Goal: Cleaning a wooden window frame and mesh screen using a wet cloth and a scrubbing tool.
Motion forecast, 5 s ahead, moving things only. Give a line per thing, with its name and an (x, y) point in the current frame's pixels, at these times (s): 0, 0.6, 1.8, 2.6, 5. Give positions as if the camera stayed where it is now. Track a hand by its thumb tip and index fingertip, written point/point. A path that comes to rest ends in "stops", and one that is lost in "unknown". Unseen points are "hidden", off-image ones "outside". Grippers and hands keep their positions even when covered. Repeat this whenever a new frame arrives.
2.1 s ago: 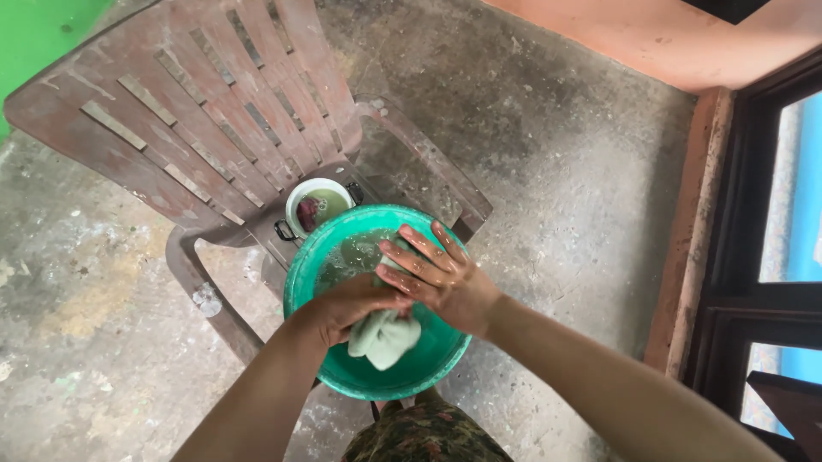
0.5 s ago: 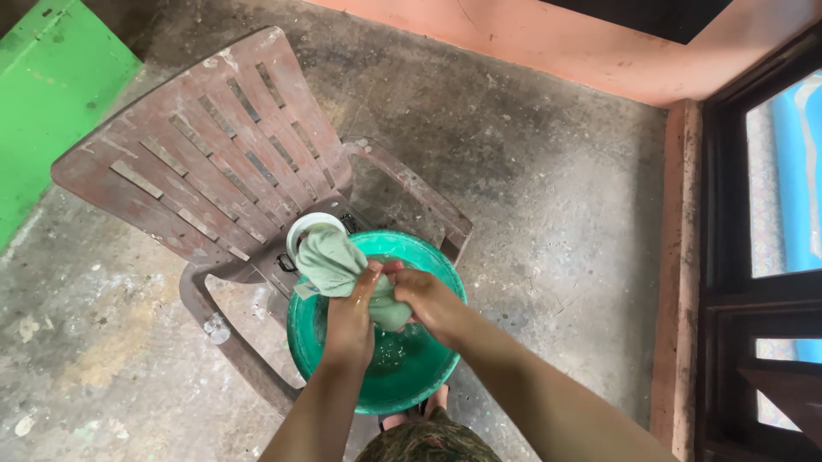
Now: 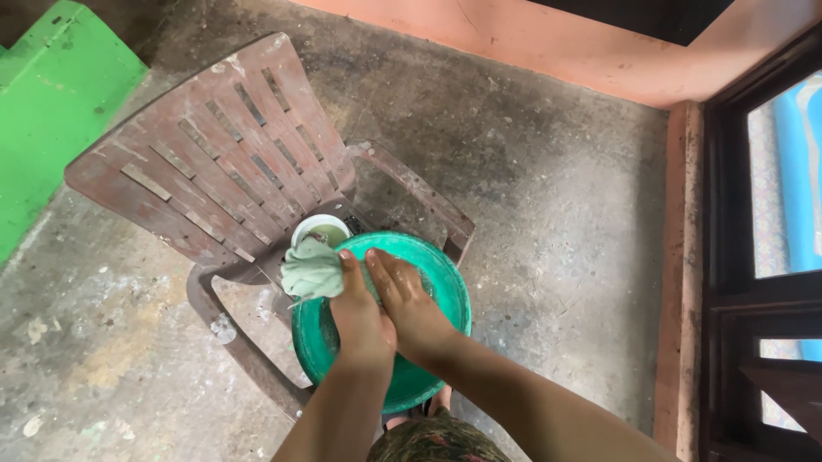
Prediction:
light green cloth: (316, 272) (338, 273) (397, 220) outside outside
wood-framed mesh window panel: (789, 391) (789, 391) (789, 391) (789, 391) outside
left hand: (343, 256)/(357, 251) (382, 271)/(377, 256) (381, 213)/(386, 198) outside outside
right hand: (376, 315)/(372, 254) (372, 289)/(375, 283) (450, 205)/(443, 173) outside outside

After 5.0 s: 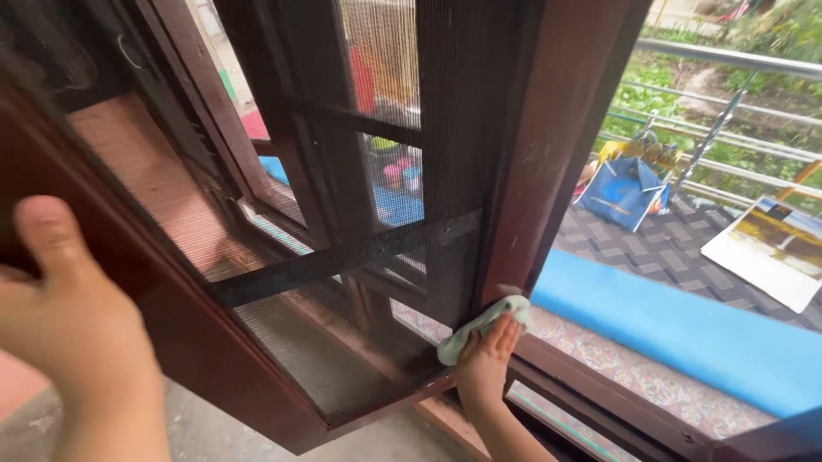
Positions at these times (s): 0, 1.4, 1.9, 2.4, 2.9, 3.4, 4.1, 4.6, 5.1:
light green cloth: (483, 329) hidden hidden outside (216, 327) hidden hidden hidden outside
wood-framed mesh window panel: (347, 193) outside outside (119, 67) (122, 146) hidden hidden hidden hidden
left hand: (83, 242)/outside outside outside unknown

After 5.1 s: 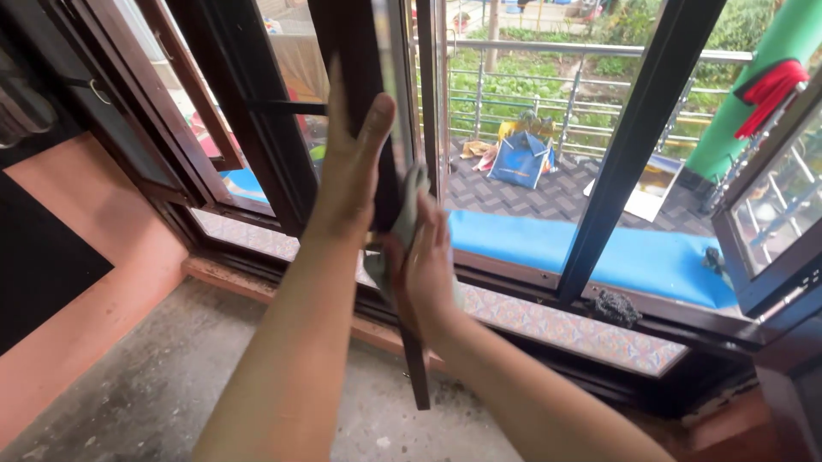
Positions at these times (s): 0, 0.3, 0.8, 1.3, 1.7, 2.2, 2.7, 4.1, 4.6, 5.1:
light green cloth: (405, 231) (379, 289) (332, 415) (370, 325) (382, 289) (305, 168) (321, 322) (332, 275) (357, 270) (277, 100)
wood-framed mesh window panel: (392, 160) (356, 169) (309, 198) (291, 192) (295, 185) (257, 147) (264, 168) (263, 185) (266, 165) (233, 129)
left hand: (369, 102)/(342, 57) (358, 237)/(320, 202) (253, 242)/(216, 233) (185, 246)/(177, 247) (174, 252)/(176, 256) (188, 210)/(166, 197) (178, 216)/(156, 201) (163, 207)/(149, 189) (154, 193)/(135, 179) (142, 181)/(130, 169)
right hand: (394, 241)/(421, 193) (338, 293)/(370, 251) (350, 364)/(363, 358) (384, 297)/(379, 296) (398, 261)/(401, 258) (295, 168)/(309, 150) (334, 289)/(344, 295) (346, 251)/(360, 251) (363, 253)/(375, 253) (256, 108)/(267, 84)

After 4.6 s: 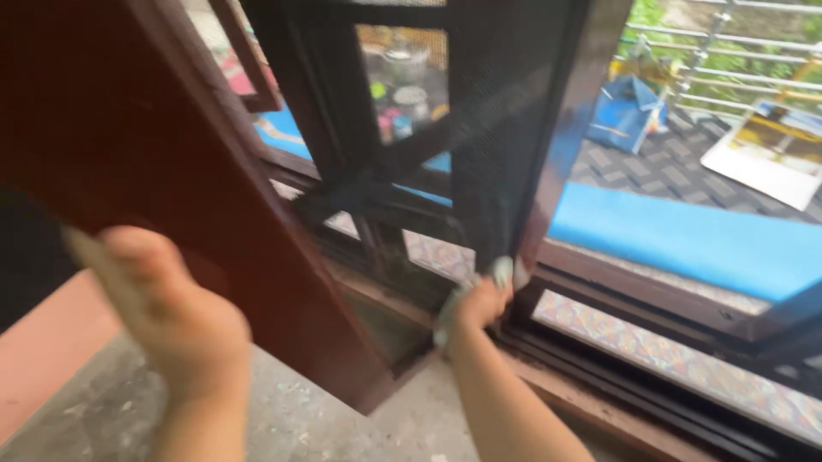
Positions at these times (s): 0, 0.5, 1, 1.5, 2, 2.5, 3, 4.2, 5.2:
light green cloth: (473, 299) outside outside outside outside hidden outside (506, 40) hidden
wood-framed mesh window panel: (398, 154) (336, 60) (361, 28) outside outside outside outside outside outside
left hand: (129, 243)/(103, 183) (87, 217)/(89, 158) (154, 246)/(164, 205) outside/(32, 113) unknown
right hand: (484, 275)/(500, 274) (388, 8)/outside outside outside (281, 30)/outside unknown

